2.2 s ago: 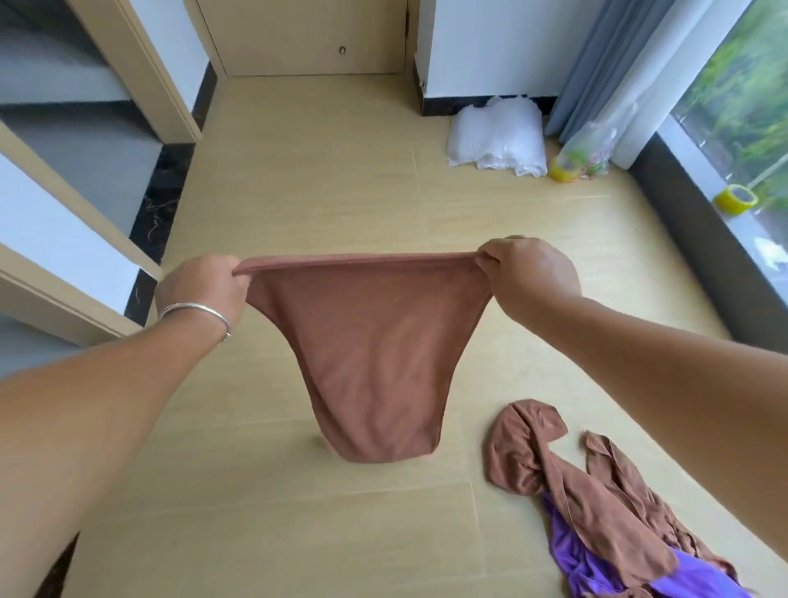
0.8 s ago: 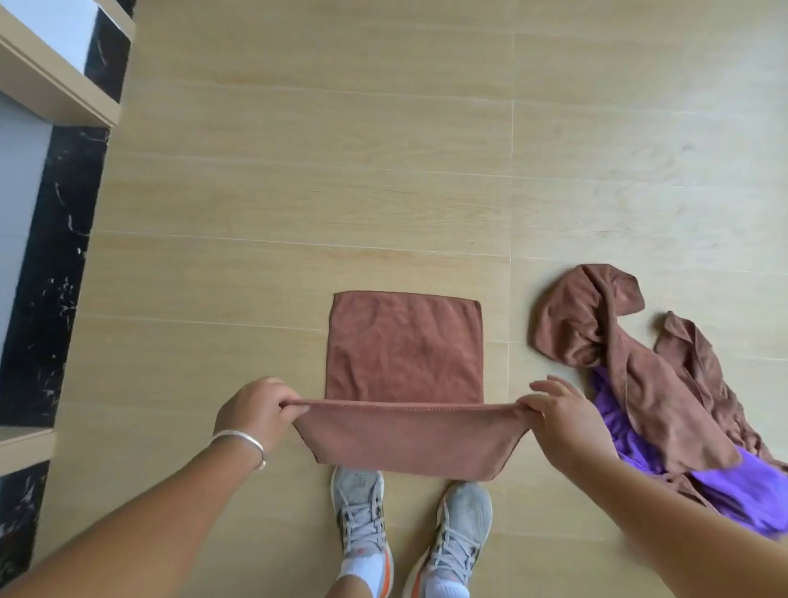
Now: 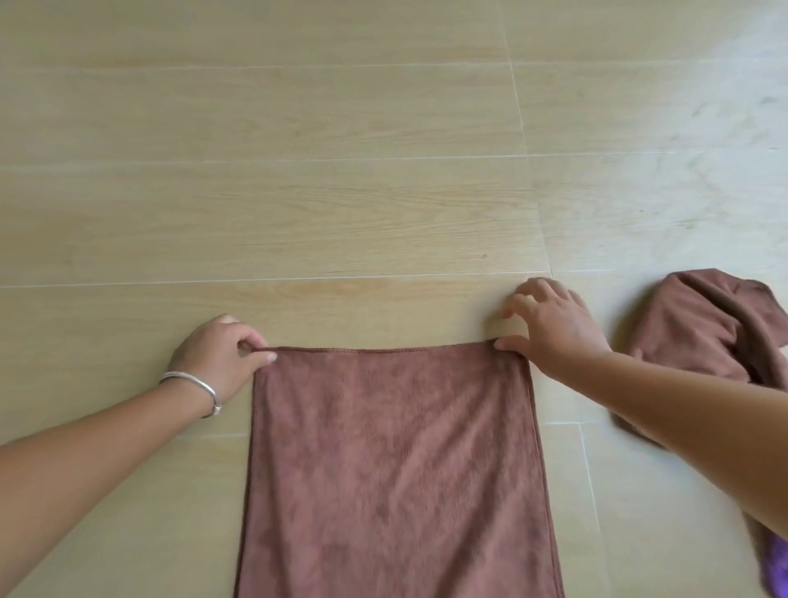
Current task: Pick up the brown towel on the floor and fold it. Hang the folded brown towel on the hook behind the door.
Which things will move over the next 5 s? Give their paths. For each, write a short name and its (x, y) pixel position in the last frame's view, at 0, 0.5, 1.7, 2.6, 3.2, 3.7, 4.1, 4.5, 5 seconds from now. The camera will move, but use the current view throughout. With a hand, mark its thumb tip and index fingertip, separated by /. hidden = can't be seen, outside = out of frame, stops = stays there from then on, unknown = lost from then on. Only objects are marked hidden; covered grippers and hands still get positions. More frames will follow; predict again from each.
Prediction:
brown towel with white tag: (396, 475) (380, 425) (376, 287) hidden hidden hidden hidden hidden hidden
left hand: (273, 357)/(265, 356) (283, 295)/(273, 250) (283, 406)/(296, 364) unknown
right hand: (495, 342)/(504, 313) (469, 299)/(459, 265) (477, 396)/(460, 368) unknown

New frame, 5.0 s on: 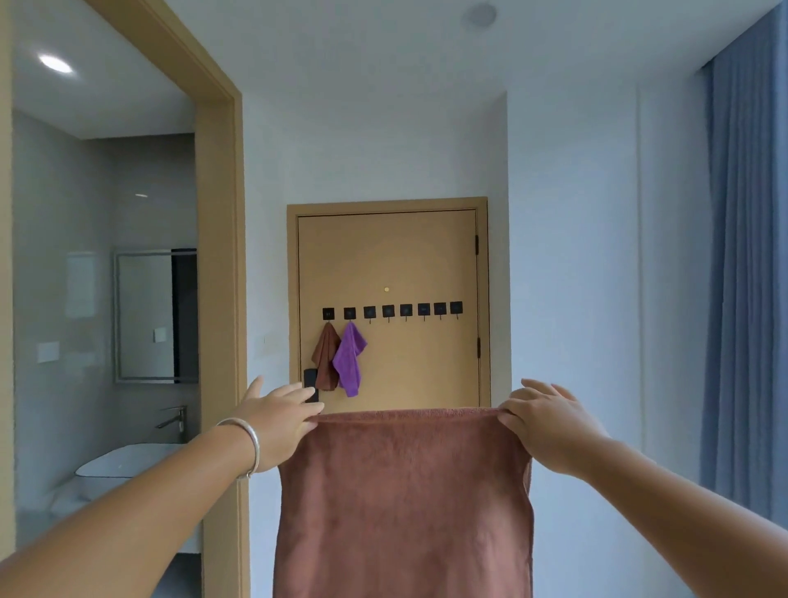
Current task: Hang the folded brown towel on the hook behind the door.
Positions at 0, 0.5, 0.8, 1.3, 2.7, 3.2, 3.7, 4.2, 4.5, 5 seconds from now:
brown towel with white tag: (406, 512) (355, 429) (361, 409) (375, 376) (367, 338) (368, 339) (367, 345) (369, 338) stops
left hand: (310, 414)/(323, 402) (302, 378)/(313, 370) (312, 369)/(322, 364) (334, 347)/(339, 343) (340, 326)/(351, 321) (350, 321)/(357, 316) (362, 339)/(364, 339) (360, 332)/(359, 334) (388, 307)/(390, 300) (427, 316)/(431, 304)
right hand: (503, 410)/(494, 414) (424, 369)/(426, 376) (417, 363)/(416, 365) (414, 344)/(412, 345) (395, 314)/(388, 314) (383, 319)/(380, 317) (375, 337)/(373, 335) (379, 326)/(379, 327) (406, 312)/(406, 309) (444, 321)/(449, 309)

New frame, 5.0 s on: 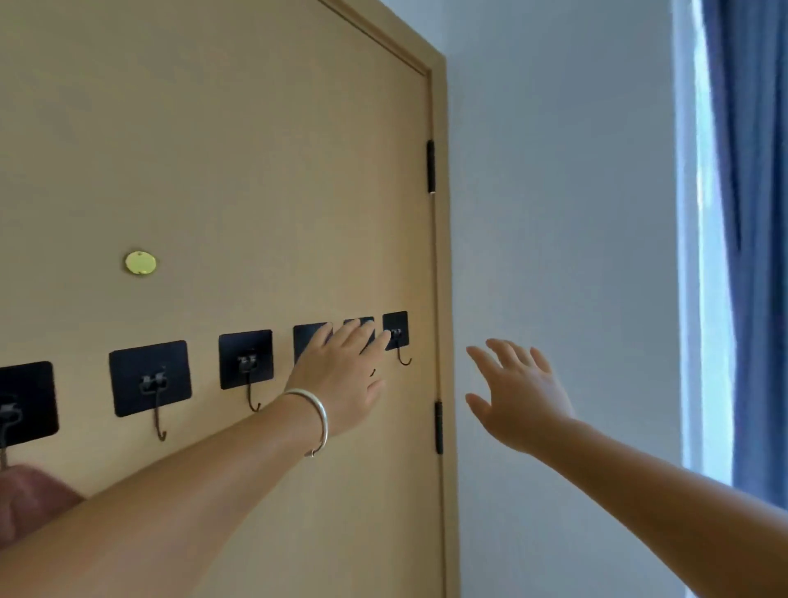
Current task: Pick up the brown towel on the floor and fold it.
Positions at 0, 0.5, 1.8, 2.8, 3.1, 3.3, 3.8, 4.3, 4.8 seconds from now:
left hand: (382, 372)/(384, 323) (608, 443)/(600, 365) unknown
right hand: (466, 388)/(469, 340) outside unknown

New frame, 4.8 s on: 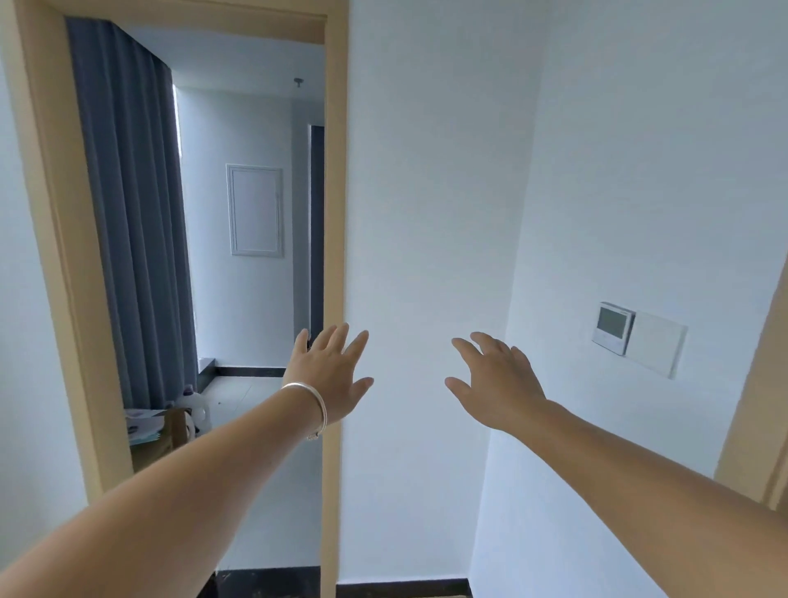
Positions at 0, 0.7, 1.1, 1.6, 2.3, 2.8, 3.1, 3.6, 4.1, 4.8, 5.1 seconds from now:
left hand: (370, 371)/(364, 324) (190, 360)/(171, 328) outside outside outside outside outside outside unknown
right hand: (449, 373)/(456, 335) (255, 341)/(249, 319) (69, 390)/(55, 362) outside outside outside outside outside unknown

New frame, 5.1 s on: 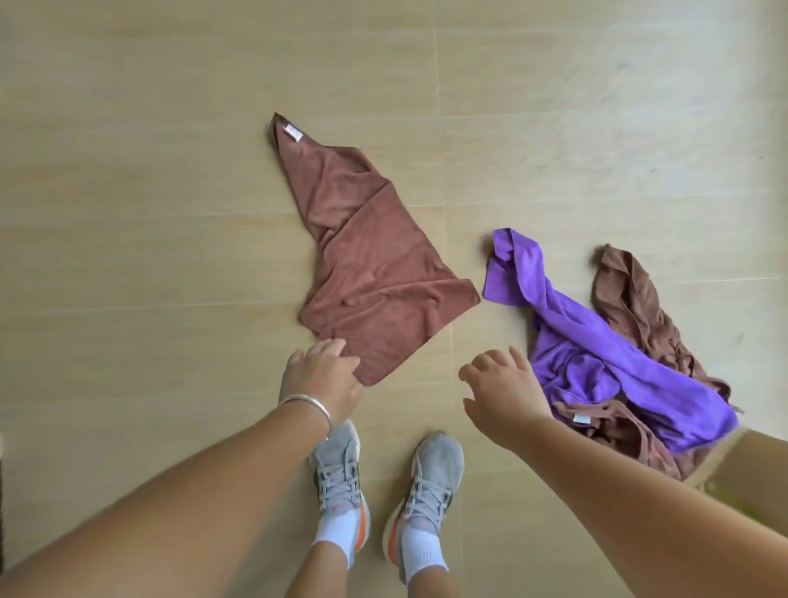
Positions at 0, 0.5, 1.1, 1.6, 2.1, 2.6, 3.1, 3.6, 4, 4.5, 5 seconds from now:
brown towel with white tag: (369, 259) (369, 259) (358, 259) (303, 223) hidden hidden (237, 281) (302, 314) (320, 295) (325, 275) (345, 217)
left hand: (358, 379)/(360, 357) (387, 380)/(376, 342) (356, 330)/(364, 323) (243, 306)/(268, 273) unknown
right hand: (463, 394)/(459, 372) (462, 324)/(445, 295) (456, 287)/(450, 283) (469, 274)/(448, 275) unknown

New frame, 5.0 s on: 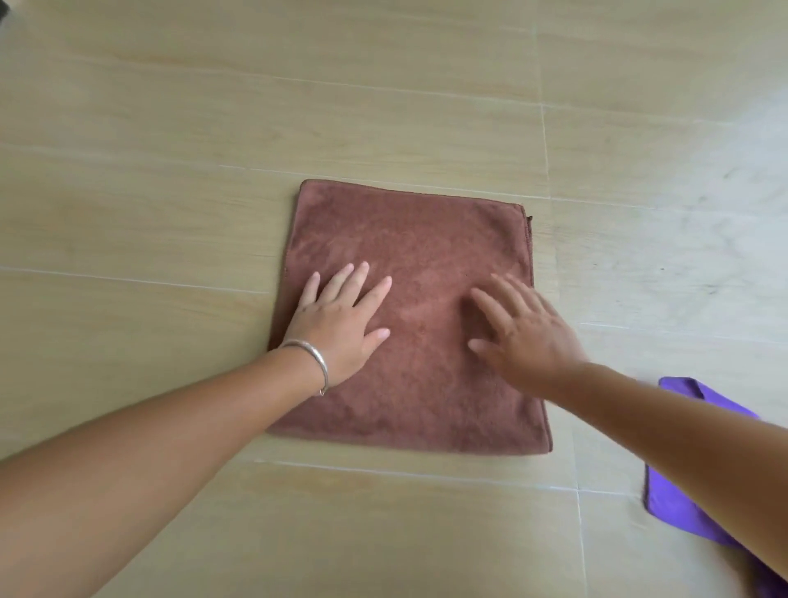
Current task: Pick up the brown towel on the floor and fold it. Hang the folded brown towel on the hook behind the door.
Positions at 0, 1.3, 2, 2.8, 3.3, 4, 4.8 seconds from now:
left hand: (384, 326)/(382, 276) (237, 410)/(274, 358) unknown
right hand: (470, 339)/(475, 286) (603, 412)/(568, 351) unknown

